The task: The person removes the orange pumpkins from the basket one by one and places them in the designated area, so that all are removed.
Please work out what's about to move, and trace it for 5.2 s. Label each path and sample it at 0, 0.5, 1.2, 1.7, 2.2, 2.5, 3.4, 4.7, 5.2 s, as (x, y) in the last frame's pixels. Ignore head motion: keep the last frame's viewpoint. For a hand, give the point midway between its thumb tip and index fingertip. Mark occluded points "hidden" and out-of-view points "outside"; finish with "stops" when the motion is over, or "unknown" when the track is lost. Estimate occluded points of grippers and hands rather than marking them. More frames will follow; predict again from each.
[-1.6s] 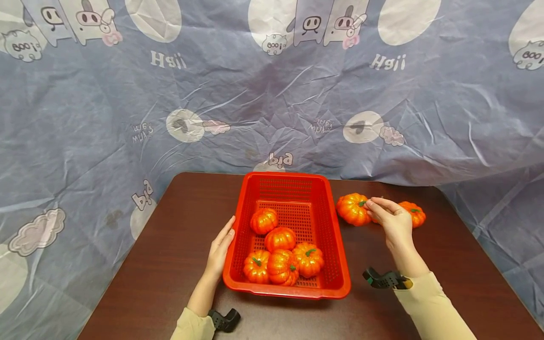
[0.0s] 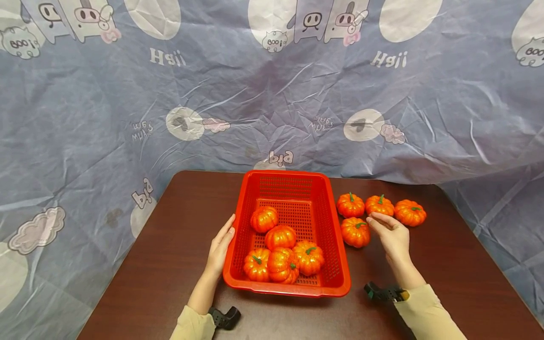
right hand: (377, 216) (373, 187) (337, 173) (308, 174) (283, 188) (277, 197) (274, 211) (280, 200) (282, 201)

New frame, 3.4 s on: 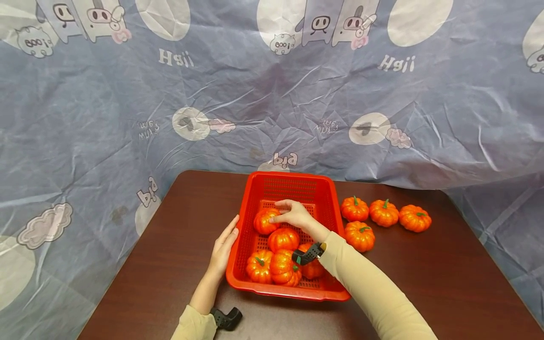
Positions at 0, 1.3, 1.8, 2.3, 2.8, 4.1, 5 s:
small orange pumpkin: (267, 221) (268, 217) (272, 218) (272, 218) (274, 217) (300, 188) (375, 198)
right hand: (278, 213) (284, 202) (285, 203) (285, 208) (282, 213) (311, 184) (387, 193)

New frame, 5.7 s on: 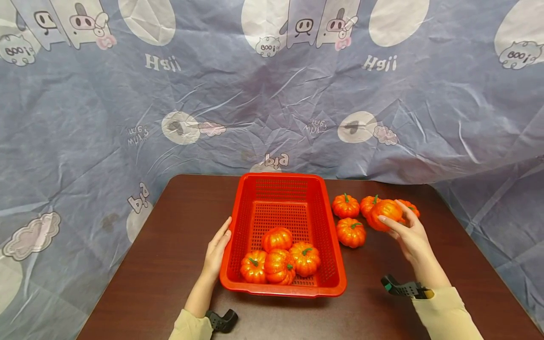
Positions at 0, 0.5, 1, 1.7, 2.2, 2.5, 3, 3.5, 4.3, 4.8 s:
small orange pumpkin: (386, 214) (388, 226) (385, 233) (382, 233) stops
right hand: (395, 208) (397, 218) (392, 227) (390, 228) (390, 225) (394, 216) (378, 201) (351, 204) (309, 240) (298, 255)

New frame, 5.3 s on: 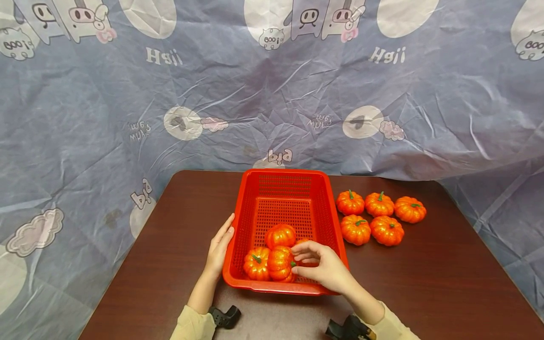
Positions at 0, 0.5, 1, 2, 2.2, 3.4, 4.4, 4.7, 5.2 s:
small orange pumpkin: (282, 263) (282, 263) (287, 262) (348, 232) (365, 230) (433, 234) (422, 236) stops
right hand: (298, 261) (297, 268) (301, 256) (367, 226) (384, 224) (454, 223) (436, 223) (433, 221) (433, 215)

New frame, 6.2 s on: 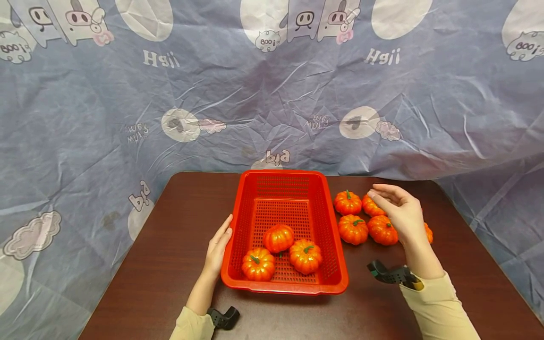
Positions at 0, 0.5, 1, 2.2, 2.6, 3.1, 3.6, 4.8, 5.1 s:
small orange pumpkin: (305, 256) (305, 256) (305, 256) (305, 256) (305, 256) (309, 254) (317, 238) (361, 241) (365, 247)
right hand: (377, 190) (342, 207) (321, 225) (313, 245) (314, 247) (314, 239) (328, 223) (374, 225) (378, 231)

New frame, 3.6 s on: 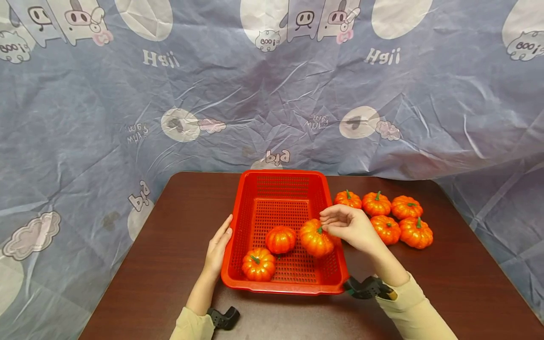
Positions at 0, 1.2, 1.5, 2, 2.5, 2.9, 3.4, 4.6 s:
small orange pumpkin: (317, 238) (361, 242) (365, 247) (364, 256) stops
right hand: (329, 223) (375, 225) (378, 231) (374, 241) (373, 247) (372, 244) (374, 229) (323, 197)

